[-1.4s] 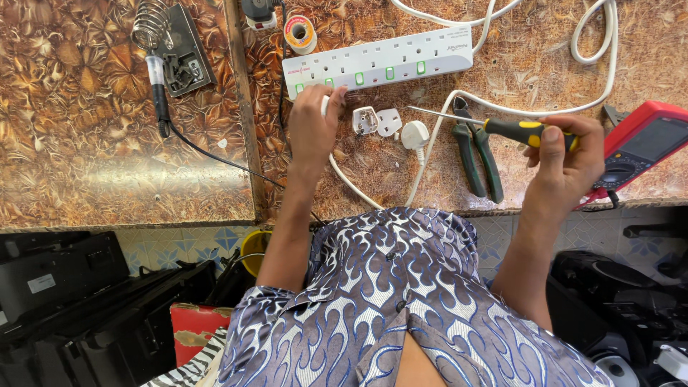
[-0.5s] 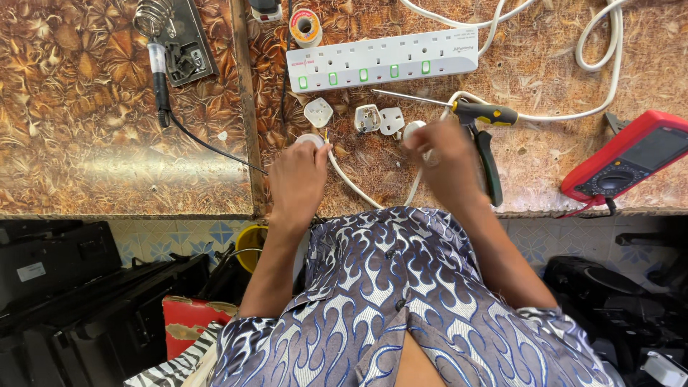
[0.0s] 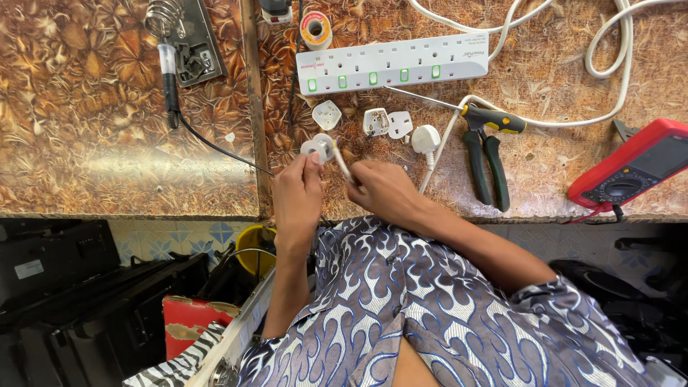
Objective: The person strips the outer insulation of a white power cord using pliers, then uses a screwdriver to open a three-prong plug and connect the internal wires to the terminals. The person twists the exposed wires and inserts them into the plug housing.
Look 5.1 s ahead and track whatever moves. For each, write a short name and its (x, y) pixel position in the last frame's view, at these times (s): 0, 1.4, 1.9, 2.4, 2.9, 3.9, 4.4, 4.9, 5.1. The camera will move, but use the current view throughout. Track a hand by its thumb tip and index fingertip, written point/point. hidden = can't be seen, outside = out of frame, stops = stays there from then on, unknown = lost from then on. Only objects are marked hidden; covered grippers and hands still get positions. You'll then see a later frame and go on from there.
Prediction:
white power cord: (546, 124) (539, 134) (532, 136) (530, 138) (534, 130) (553, 127) (568, 126) stops
open white three-prong plug base: (375, 121) (375, 121) (375, 121) (375, 121) (375, 121) (380, 122) (395, 142) (402, 153) (405, 151)
left hand: (311, 153)/(320, 177) (400, 194)/(395, 183) (393, 198)/(390, 192) (388, 194)/(385, 189) (393, 194)/(391, 190) (383, 124)/(373, 110) (393, 131)/(387, 131) (394, 135)/(408, 148) (395, 134)/(415, 146)
right hand: (347, 189)/(360, 187) (408, 184)/(404, 185) (402, 205)/(398, 175) (419, 170)/(414, 187) (414, 174)/(412, 196) (433, 149)/(423, 147) (463, 177)/(443, 178) stops

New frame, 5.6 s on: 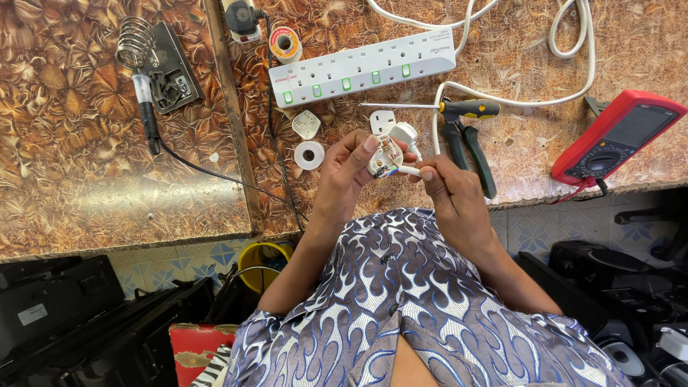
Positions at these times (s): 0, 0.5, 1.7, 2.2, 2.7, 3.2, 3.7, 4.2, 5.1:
white power cord: (522, 103) (525, 103) (527, 102) (527, 102) (526, 101) (527, 101) (541, 101) (518, 102) (520, 101)
open white three-prong plug base: (385, 157) (389, 155) (391, 147) (390, 147) (392, 155) (389, 157) (377, 156) (363, 146) (336, 167)
left hand: (374, 139)/(379, 157) (381, 142)/(375, 161) (379, 143)/(377, 158) (376, 155)/(393, 121) (396, 176)/(403, 129) (390, 166)/(402, 128) (383, 171)/(390, 129) (367, 155)/(373, 127) (370, 165)/(370, 156)
right hand: (427, 163)/(410, 175) (428, 162)/(410, 175) (405, 175)/(406, 170) (403, 175)/(408, 168) (404, 178)/(409, 173) (396, 180)/(401, 172) (479, 125)/(482, 93) (386, 181)/(388, 179) (397, 179)/(392, 181)

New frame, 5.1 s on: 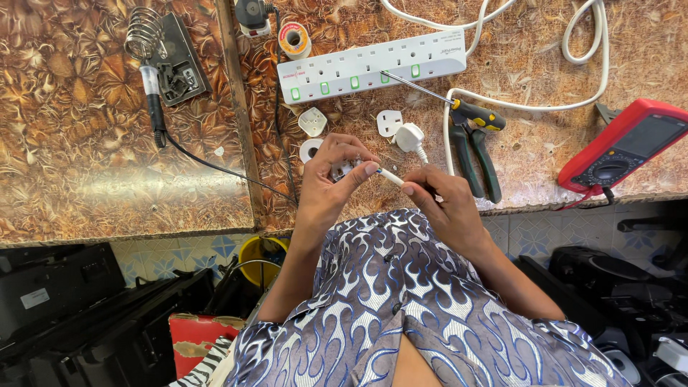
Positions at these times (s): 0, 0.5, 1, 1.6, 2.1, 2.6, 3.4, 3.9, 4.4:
open white three-prong plug base: (344, 169) (341, 177) (348, 184) hidden hidden (356, 187) (360, 184) stops
left hand: (378, 167)/(378, 158) (374, 186)/(381, 187) (385, 188)/(389, 185) (385, 178)/(391, 175) (385, 181)/(392, 178) (390, 172)/(396, 170) stops
right hand: (405, 182)/(398, 183) (413, 184)/(407, 194) (387, 196)/(387, 192) (391, 178)/(394, 176) stops

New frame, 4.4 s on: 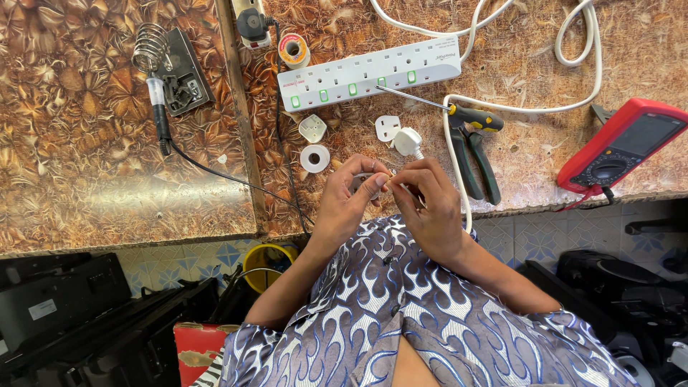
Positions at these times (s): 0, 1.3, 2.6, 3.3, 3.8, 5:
open white three-prong plug base: (360, 183) (346, 182) (344, 189) (360, 178) (371, 171) (378, 171)
left hand: (386, 174)/(389, 174) (369, 168)/(373, 171) (380, 185)/(384, 178) (368, 186)/(377, 140) (355, 168)/(372, 131) (370, 163)/(386, 142)
right hand: (392, 181)/(392, 178) (390, 192)/(387, 175) (403, 184)/(391, 193) stops

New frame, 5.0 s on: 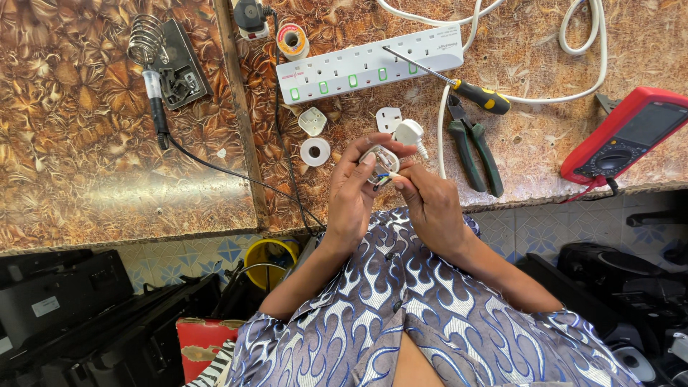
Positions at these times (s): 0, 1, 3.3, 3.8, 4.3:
white power cord: (531, 101) (541, 98) (622, 132) (687, 131) (657, 184)
open white three-prong plug base: (380, 164) (379, 179) hidden hidden hidden
left hand: (372, 156)/(388, 135) (400, 178)/(412, 177) unknown
right hand: (397, 175)/(393, 183) (424, 167)/(414, 159) (448, 226)/(442, 215) (476, 193)/(469, 183) (479, 205)/(462, 187)

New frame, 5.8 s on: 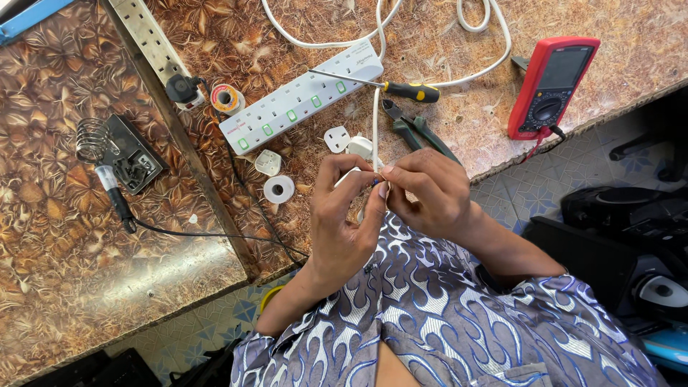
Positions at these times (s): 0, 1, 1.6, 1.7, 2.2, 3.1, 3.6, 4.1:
white power cord: (457, 82) (443, 85) stops
open white three-prong plug base: (348, 180) (352, 198) (347, 199) (346, 199) (333, 190) (333, 173) (336, 172) (340, 169)
left hand: (381, 182)/(384, 181) (378, 187)/(381, 186) (372, 184)/(378, 185) (372, 184)/(380, 183) (353, 172)/(362, 153) (319, 177)/(335, 135) (328, 172)/(343, 137) (331, 166)/(345, 134)
right hand: (390, 173)/(379, 170) (395, 179)/(386, 177) (384, 182)/(382, 178) (385, 181)/(384, 177) (370, 185)/(369, 175) stops

